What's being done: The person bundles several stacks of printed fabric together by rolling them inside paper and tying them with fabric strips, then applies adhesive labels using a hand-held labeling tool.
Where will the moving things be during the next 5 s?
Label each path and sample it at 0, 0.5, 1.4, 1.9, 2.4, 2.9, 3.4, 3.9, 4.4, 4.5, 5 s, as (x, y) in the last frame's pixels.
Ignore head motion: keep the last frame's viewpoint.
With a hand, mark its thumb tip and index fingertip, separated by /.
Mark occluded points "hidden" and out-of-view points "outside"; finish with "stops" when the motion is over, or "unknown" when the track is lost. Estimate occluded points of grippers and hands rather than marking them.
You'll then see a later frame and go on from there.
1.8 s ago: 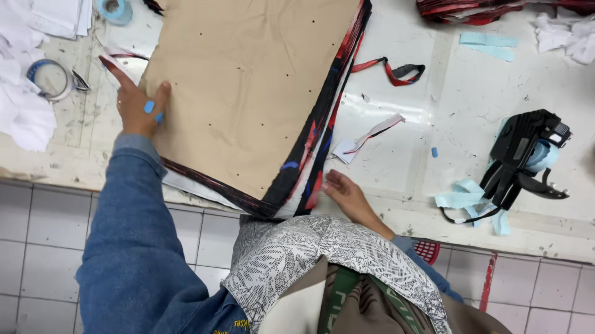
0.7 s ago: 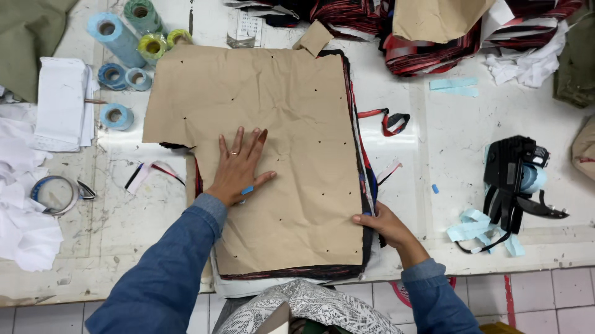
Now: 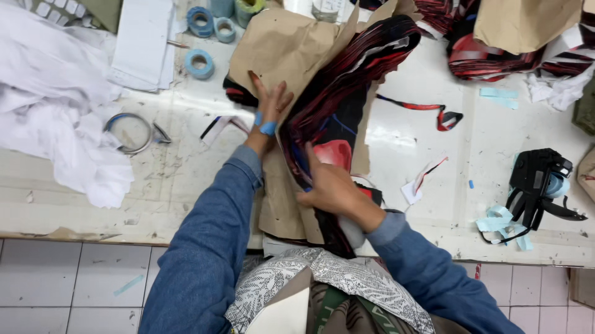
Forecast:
black and red fabric stack with brown pattern paper: (316, 125) (298, 121) (284, 119) (293, 134) (300, 143) (297, 137) (291, 137) (289, 131) (288, 139) stops
white fabric strip with red edge: (223, 122) (223, 122) (217, 151) (228, 191) (296, 174) (291, 142) (292, 145) (289, 142) (289, 147) stops
small white paper tag: (412, 192) (412, 192) (412, 192) (412, 192) (412, 192) (361, 172) (352, 190) (341, 211) stops
left hand: (276, 83)/(249, 75) (338, 131)/(357, 94) (193, 162)/(194, 129) (264, 262)/(295, 251) (280, 193)/(283, 164) (265, 165)/(250, 136) (253, 156)/(237, 138) (257, 162)/(239, 142) (259, 172)/(245, 144) (257, 171)/(243, 143) (260, 167)/(244, 144)
right hand: (299, 203)/(310, 151) (248, 200)/(256, 207) (238, 206)/(245, 164) (247, 202)/(263, 176) (309, 179)/(305, 176) (368, 206)/(368, 206) (297, 206)/(288, 200) (297, 181)/(295, 185) (300, 174)/(301, 170) (310, 179)/(301, 176) (367, 191)/(363, 186)

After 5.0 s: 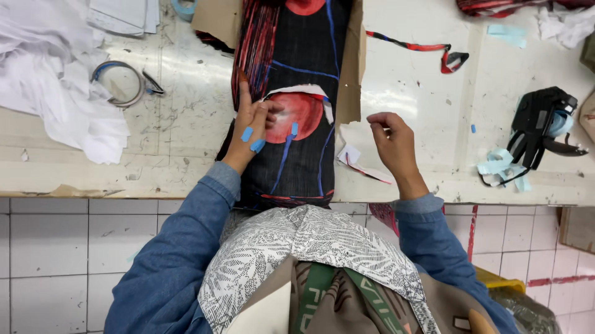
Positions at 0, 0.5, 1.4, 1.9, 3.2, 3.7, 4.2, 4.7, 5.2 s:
black and red fabric stack with brown pattern paper: (293, 83) (299, 69) stops
white fabric strip with red edge: (296, 90) (303, 92) (306, 110) (315, 107) (320, 85) (290, 106) (330, 107) (339, 110) (315, 91)
small white paper tag: (349, 155) (364, 142) (327, 108) hidden hidden hidden hidden hidden hidden
left hand: (264, 109)/(244, 86) (285, 112)/(281, 76) (313, 116)/(332, 74) (319, 119)/(342, 77) (335, 63)/(340, 30) (379, 115)/(414, 90) (344, 116)/(353, 82) (341, 121)/(362, 86) (326, 108)/(329, 94)
right hand: (374, 130)/(370, 124) (393, 161)/(387, 158) (333, 117)/(341, 106) (336, 105)/(334, 74) (359, 80)/(358, 101) (324, 115)/(329, 122) (344, 109)/(339, 132) (375, 100)/(368, 118) (333, 117)/(331, 121)

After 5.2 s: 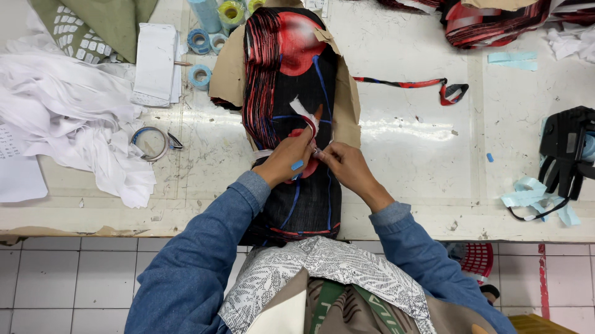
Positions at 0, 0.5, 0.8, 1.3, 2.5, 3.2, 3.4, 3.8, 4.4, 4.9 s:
black and red fabric stack with brown pattern paper: (296, 119) (296, 119) (296, 119) (296, 119) (374, 80) (364, 106) stops
white fabric strip with red edge: (311, 135) (328, 138) (333, 146) (330, 149) (368, 145) stops
red and black fabric strip: (420, 83) (420, 83) (420, 83) (420, 83) (420, 83) (326, 31) (316, 45) (263, 85) (378, 63) (426, 75)
left hand: (313, 150)/(318, 137) (315, 154)/(328, 143) (315, 148)/(331, 141) (297, 154)/(292, 137) (365, 100)/(355, 36) (315, 41)/(315, 6) (312, 37)/(315, 5) (228, 78)/(220, 51) (479, 73)/(502, 61) (414, 86)/(421, 72)
right hand: (320, 158)/(320, 162) (323, 153)/(321, 158) (328, 152)/(328, 154) (324, 155)/(326, 151) (380, 65)/(366, 73) (436, 94)/(432, 88) (441, 106)/(442, 104) (432, 123)/(431, 125) (422, 61)/(427, 77) (440, 57)/(431, 85)

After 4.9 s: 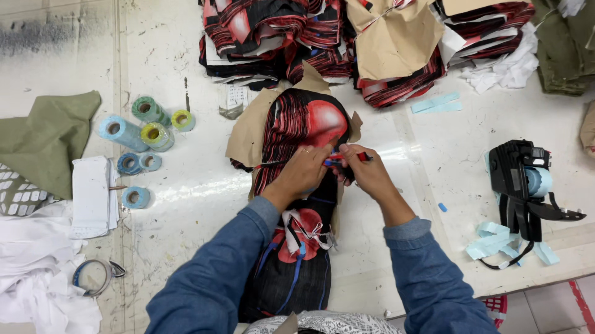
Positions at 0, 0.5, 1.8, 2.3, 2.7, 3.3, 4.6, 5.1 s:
black and red fabric stack with brown pattern paper: (296, 195) (296, 195) (296, 195) (296, 195) (296, 195) (296, 195) (349, 151) outside
red and black fabric strip: (337, 160) (330, 161) (329, 163) (333, 166) (335, 159) (330, 169) (348, 124) hidden
left hand: (330, 170)/(333, 155) (322, 165)/(331, 163) (337, 135)/(343, 132) (327, 177)/(332, 146) (334, 174)/(348, 150) (320, 168)/(337, 156) (339, 181)/(267, 116) outside
right hand: (339, 146)/(342, 171) (329, 165)/(314, 155) (323, 174)/(324, 185) (329, 167)/(329, 191) (332, 175)/(328, 185) (329, 167)/(318, 163) (378, 210)/(385, 177) outside

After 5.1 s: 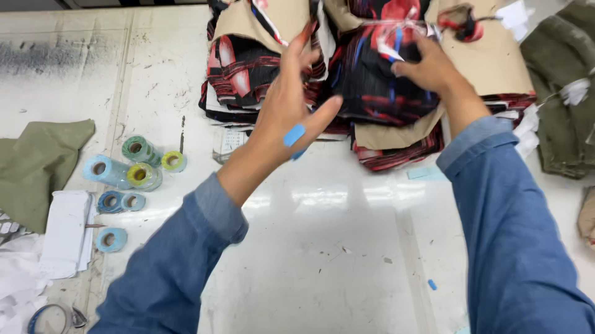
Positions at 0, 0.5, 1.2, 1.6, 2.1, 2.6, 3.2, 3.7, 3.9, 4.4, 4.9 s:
black and red fabric stack with brown pattern paper: (386, 56) (394, 104) stops
black and red fabric stack with brown paper wrapper: (588, 215) (588, 215) (588, 215) (588, 215) outside outside outside outside (419, 315) (344, 271) (346, 261)
pale pink fabric strip: hidden outside outside outside outside outside outside (585, 309) (361, 264) (327, 253) (330, 253)
red, white and black fabric strip: hidden hidden outside outside outside outside outside outside outside (366, 315) (366, 315)
left hand: (339, 102)/(305, 34) (275, 282)/(272, 242) outside/(482, 282) outside outside outside outside outside (416, 269)/(396, 223) (314, 256)/(295, 231) (321, 240)/(327, 216)
right hand: (399, 53)/(418, 20) (379, 211)/(375, 204) outside outside outside outside outside outside outside outside/(364, 329) (351, 233)/(354, 239)

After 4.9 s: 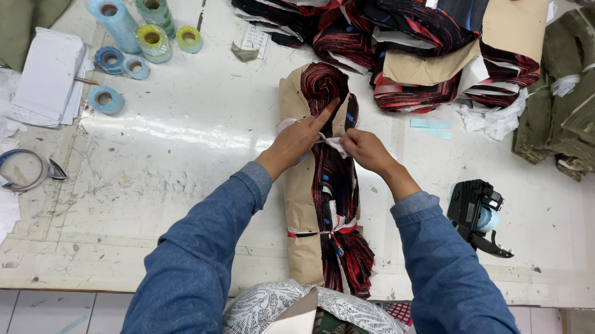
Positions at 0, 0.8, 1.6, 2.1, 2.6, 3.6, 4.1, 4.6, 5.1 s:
black and red fabric stack with brown paper wrapper: (324, 181) (324, 181) (324, 181) (324, 181) (325, 177) (291, 206) (294, 196) (294, 185) (292, 175)
pale pink fabric strip: (330, 142) (257, 127) (261, 143) stops
red, white and black fabric strip: (330, 230) (330, 230) (335, 210) (413, 208) stops
left hand: (318, 138)/(335, 110) (195, 89)/(146, 72) (333, 238)/(337, 208) (237, 214)/(204, 187) (328, 217)/(282, 186) (255, 241)/(211, 213) (279, 258)/(251, 230) (310, 276)/(305, 244) (327, 267)/(330, 233)
right hand: (344, 144)/(345, 151) (350, 149)/(356, 154) (378, 234)/(378, 246) (503, 202)/(500, 200) (339, 159)/(347, 140) (307, 257)/(299, 244) (338, 271)/(335, 254) (360, 262)/(370, 248) (349, 261)/(369, 242)

